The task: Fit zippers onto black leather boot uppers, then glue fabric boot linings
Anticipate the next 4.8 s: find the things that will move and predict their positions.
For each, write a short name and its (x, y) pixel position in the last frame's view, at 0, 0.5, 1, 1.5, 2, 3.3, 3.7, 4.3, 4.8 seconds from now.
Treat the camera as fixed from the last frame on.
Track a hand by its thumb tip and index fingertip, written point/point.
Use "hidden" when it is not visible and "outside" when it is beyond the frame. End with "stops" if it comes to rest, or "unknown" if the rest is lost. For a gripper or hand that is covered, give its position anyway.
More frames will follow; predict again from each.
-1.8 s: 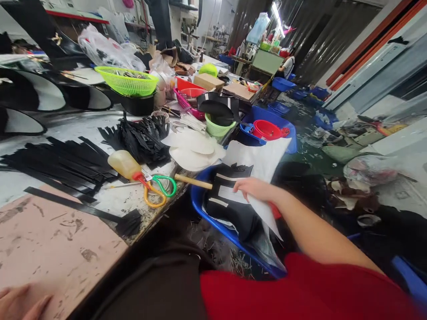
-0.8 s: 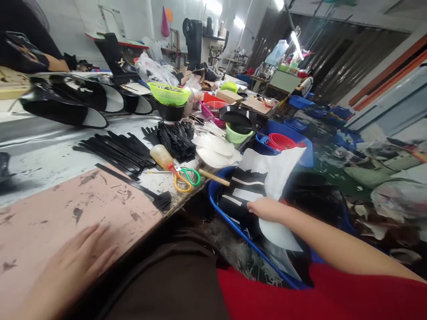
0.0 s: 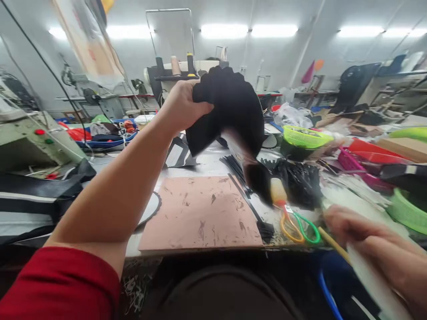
black leather boot upper: (227, 116) (191, 191) (204, 189) (201, 188) (202, 188) (203, 180) (192, 195) (183, 204) (181, 205)
white half-round toe lining: hidden (238, 194) (195, 220) (196, 220) (196, 221) (199, 229) (144, 208) stops
glue bottle with red nozzle: (278, 192) (278, 192) (278, 192) (278, 192) (278, 192) (278, 192) (275, 185) (292, 180) (253, 185)
left hand: (200, 93)/(207, 107) (188, 235)/(200, 225) (185, 218)/(189, 220) (188, 222)/(185, 225) (188, 224)/(193, 216) (212, 200)/(213, 191) (187, 223)/(200, 219) (206, 214)/(212, 208) (206, 233)/(216, 205)
right hand: (341, 223)/(347, 246) (263, 205)/(264, 193) (207, 215)/(209, 218) (209, 221)/(217, 223) (210, 220)/(217, 223) (191, 246)/(193, 215) (256, 188)/(258, 183) (288, 174)/(287, 177) (247, 184)/(249, 179)

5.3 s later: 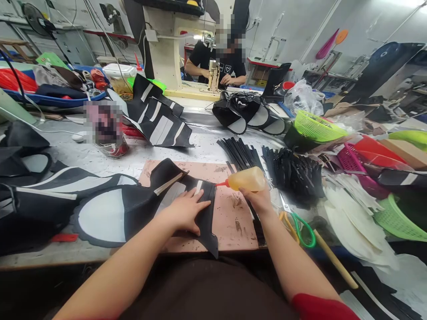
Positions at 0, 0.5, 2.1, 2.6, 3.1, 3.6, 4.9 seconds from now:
black leather boot upper: (163, 200) hidden (167, 200) (169, 199) (171, 199) hidden (174, 209)
glue bottle with red nozzle: (247, 180) (247, 180) (253, 221) (261, 227) (290, 220) (300, 227) (277, 195)
right hand: (239, 186)/(248, 174) (241, 185)/(247, 173) (247, 237)/(251, 213) (261, 239)/(259, 224) (300, 232)/(284, 218) (316, 239)/(295, 220) (281, 203)/(271, 189)

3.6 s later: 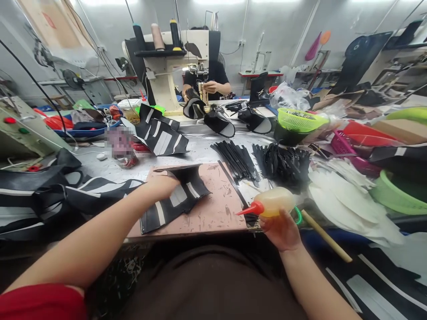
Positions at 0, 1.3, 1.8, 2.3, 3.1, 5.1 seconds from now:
glue bottle with red nozzle: (274, 203) (253, 180) (220, 164) (215, 163) (222, 170) (286, 183)
right hand: (279, 207)/(268, 197) (251, 183)/(248, 175) (212, 167)/(219, 162) (206, 167)/(215, 157) (214, 176)/(220, 163) (264, 180)/(279, 163)

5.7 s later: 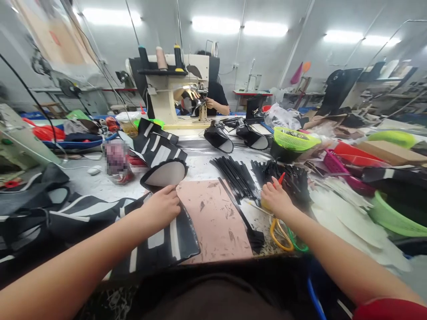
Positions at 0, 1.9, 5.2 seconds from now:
black leather boot upper: (157, 231) (288, 144) (288, 143)
glue bottle with red nozzle: (272, 196) (279, 184) (279, 184)
left hand: (172, 208)/(173, 216) (266, 144)/(267, 138) unknown
right hand: (267, 193)/(263, 195) (326, 233)/(313, 225) (351, 208)/(351, 210)

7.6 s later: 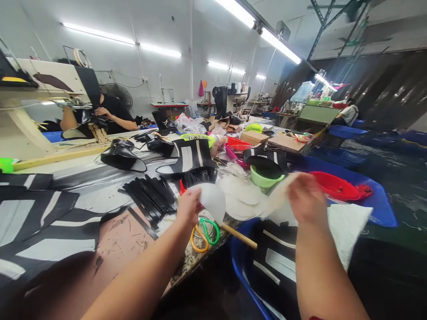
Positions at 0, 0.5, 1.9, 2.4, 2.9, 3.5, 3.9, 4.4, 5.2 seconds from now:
black leather boot upper: (50, 249) (50, 249) (50, 249) (50, 249) (50, 249) (85, 254) (94, 247) (90, 265) (96, 260)
white half-round toe lining: (212, 201) (172, 246) outside outside (26, 301) (85, 309) (78, 300) outside outside
left hand: (205, 187)/(202, 189) (162, 251)/(162, 245) outside outside outside outside outside/(105, 317) outside outside
right hand: (284, 180)/(279, 179) (181, 248)/(175, 241) (50, 275)/outside (94, 277)/(54, 302) (15, 308)/(42, 296) (81, 308)/(86, 295) (73, 303)/(83, 293) outside outside

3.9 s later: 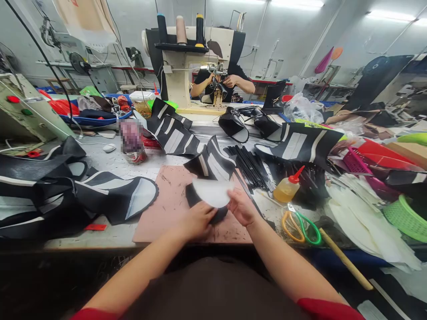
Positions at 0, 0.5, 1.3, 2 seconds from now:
black leather boot upper: (212, 169) (211, 178) (212, 177) (201, 194)
white half-round toe lining: (213, 192) (203, 215) (208, 215) (178, 233)
left hand: (213, 227)/(219, 211) (190, 207)/(188, 214) (196, 216)/(206, 211) (170, 227)/(175, 224)
right hand: (225, 191)/(222, 190) (213, 216)/(215, 223) (214, 215)/(218, 215) (262, 193)/(253, 186)

